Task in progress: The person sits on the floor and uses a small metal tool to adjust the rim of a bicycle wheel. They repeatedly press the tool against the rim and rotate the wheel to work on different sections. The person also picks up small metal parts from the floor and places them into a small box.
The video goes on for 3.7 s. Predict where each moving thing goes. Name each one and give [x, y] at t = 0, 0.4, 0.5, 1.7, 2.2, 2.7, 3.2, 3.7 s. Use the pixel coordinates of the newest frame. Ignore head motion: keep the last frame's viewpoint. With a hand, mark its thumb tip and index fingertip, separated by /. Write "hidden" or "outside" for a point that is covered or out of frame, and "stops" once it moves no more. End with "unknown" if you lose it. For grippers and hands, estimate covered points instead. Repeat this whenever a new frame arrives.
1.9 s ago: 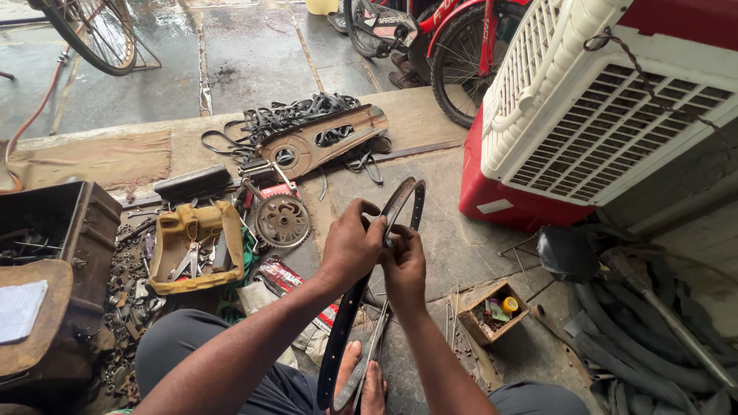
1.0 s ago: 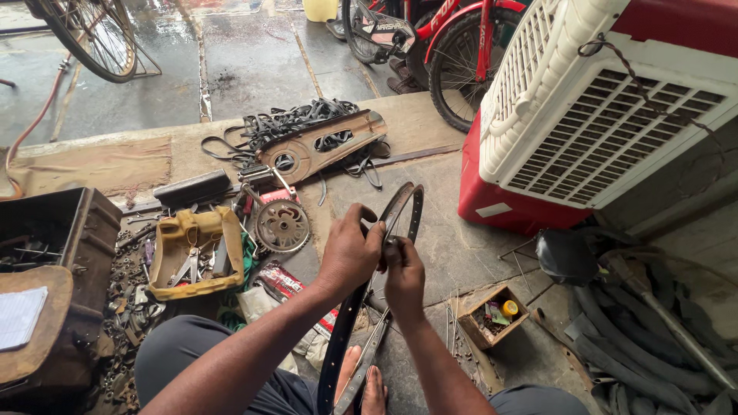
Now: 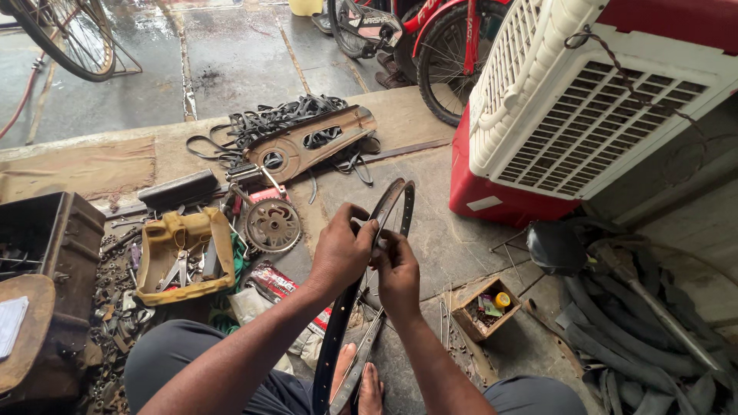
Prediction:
right hand: [377, 249]/[376, 242] [391, 243]/[386, 240] [384, 247]/[381, 242] [395, 240]/[389, 238] [389, 246]/[382, 239] [391, 241]/[383, 240] stops

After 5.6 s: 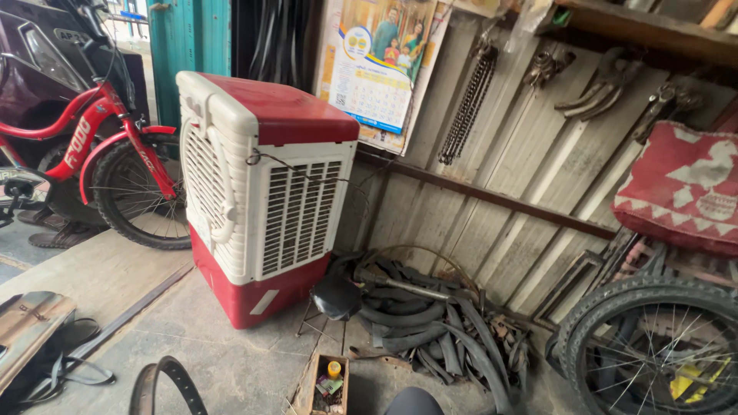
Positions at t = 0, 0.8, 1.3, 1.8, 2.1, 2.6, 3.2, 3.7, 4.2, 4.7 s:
small round metal spoke wrench: hidden hidden outside outside outside outside [214, 381] hidden hidden hidden

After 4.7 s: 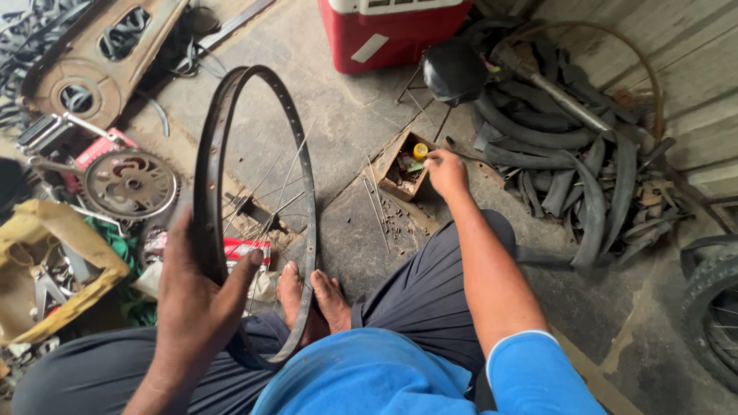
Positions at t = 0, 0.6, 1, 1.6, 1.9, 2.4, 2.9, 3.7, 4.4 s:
black bicycle wheel rim with hub and loose spokes: [256, 217] [264, 225] [252, 229] [227, 230] [227, 229] [230, 236] [232, 243] [243, 247] [244, 248]
small round metal spoke wrench: hidden [405, 165] [304, 164] [233, 161] [209, 170] [205, 172] [208, 163] hidden hidden
left hand: [252, 254]/[204, 203] [251, 170]/[219, 114] [209, 154]/[196, 131] [174, 174]/[174, 155] [173, 174]/[173, 156] [171, 175]/[169, 155] [174, 175]/[171, 157] [193, 176]/[183, 147] [203, 172]/[187, 141]
right hand: [426, 161]/[430, 157] [410, 159]/[405, 152] [310, 174]/[315, 157] [229, 181]/[234, 160] [206, 186]/[212, 170] [187, 176]/[198, 163] [195, 168]/[200, 153] [232, 144]/[219, 166] [219, 167]/[222, 149]

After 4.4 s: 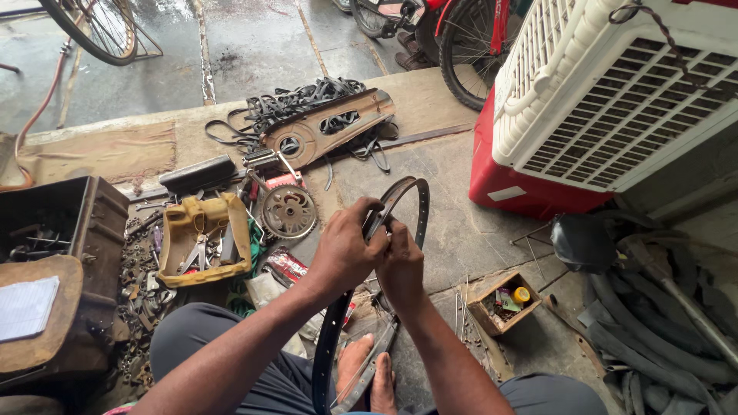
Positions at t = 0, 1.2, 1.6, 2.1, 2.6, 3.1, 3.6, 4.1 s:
black bicycle wheel rim with hub and loose spokes: [368, 297] [374, 292] [368, 293] [359, 296] [360, 288] [363, 282] stops
small round metal spoke wrench: hidden [455, 243] [447, 310] [440, 335] [397, 264] [376, 247] [386, 240] [401, 245]
left hand: [380, 232]/[378, 208] [391, 197]/[384, 189] [422, 247]/[417, 248] [365, 225]/[339, 190] [349, 259]/[340, 212] [343, 258]/[342, 225] stops
right hand: [378, 232]/[389, 222] [466, 243]/[456, 239] [440, 307]/[441, 297] [433, 337]/[426, 331] [395, 273]/[400, 256] [363, 260]/[378, 248] [373, 251]/[387, 240] [387, 255]/[401, 246]

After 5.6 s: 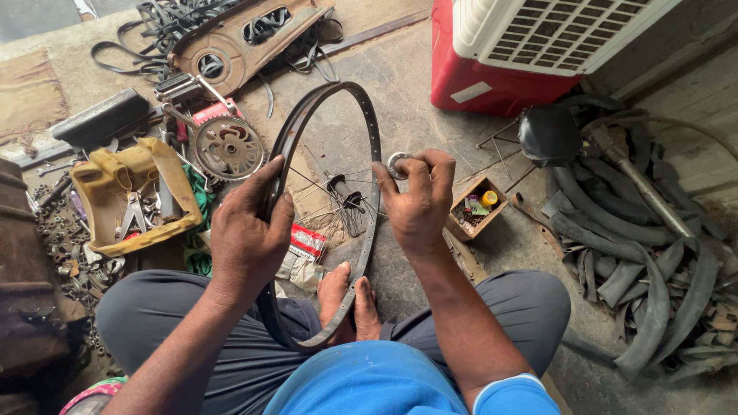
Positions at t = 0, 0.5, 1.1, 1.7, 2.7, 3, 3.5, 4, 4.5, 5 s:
black bicycle wheel rim with hub and loose spokes: [321, 217] [321, 218] [324, 217] [323, 222] [331, 226] [334, 225] [344, 219] [349, 222] [346, 232] [345, 236]
small round metal spoke wrench: [398, 165] [355, 176] [315, 181] [309, 174] [331, 176] [338, 176] [351, 177] [362, 186] stops
left hand: [287, 198]/[278, 161] [289, 198]/[279, 161] [299, 201]/[292, 161] [299, 198]/[292, 160] [302, 179]/[289, 133] [318, 172]/[317, 147] [311, 166]/[319, 149] [330, 174]/[346, 163] [338, 179]/[321, 149] [338, 178]/[327, 157]
right hand: [372, 168]/[398, 165] [345, 183]/[364, 177] [309, 193]/[320, 183] [307, 173]/[313, 165] [335, 156]/[315, 163] [341, 168]/[340, 158] [354, 164]/[338, 166] [370, 180]/[365, 171] [373, 174]/[355, 169] [363, 186]/[359, 168]

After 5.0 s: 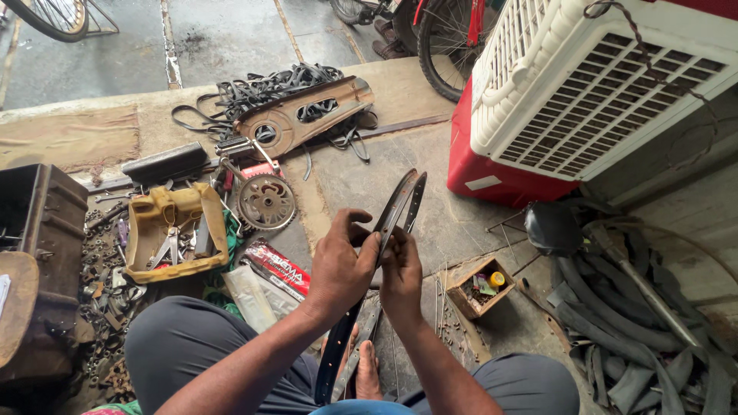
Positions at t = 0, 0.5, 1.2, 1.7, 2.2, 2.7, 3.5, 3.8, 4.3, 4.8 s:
small round metal spoke wrench: [390, 248] hidden hidden hidden [398, 249] [393, 247] [401, 235] [397, 245] stops
left hand: [374, 235]/[365, 217] [377, 237]/[371, 212] [384, 239]/[384, 214] [378, 238]/[371, 215] [379, 240]/[372, 223] [377, 237]/[371, 219] [382, 236]/[377, 208] [377, 242]/[373, 218] [376, 241]/[371, 219] [379, 242]/[377, 222]
right hand: [389, 247]/[386, 232] [404, 230]/[385, 228] [403, 226]/[383, 226] [402, 234]/[388, 233] [397, 241]/[393, 229] [392, 249]/[389, 231] [401, 232]/[395, 225] [402, 247]/[397, 235] [402, 245]/[395, 235] [403, 241]/[395, 231]

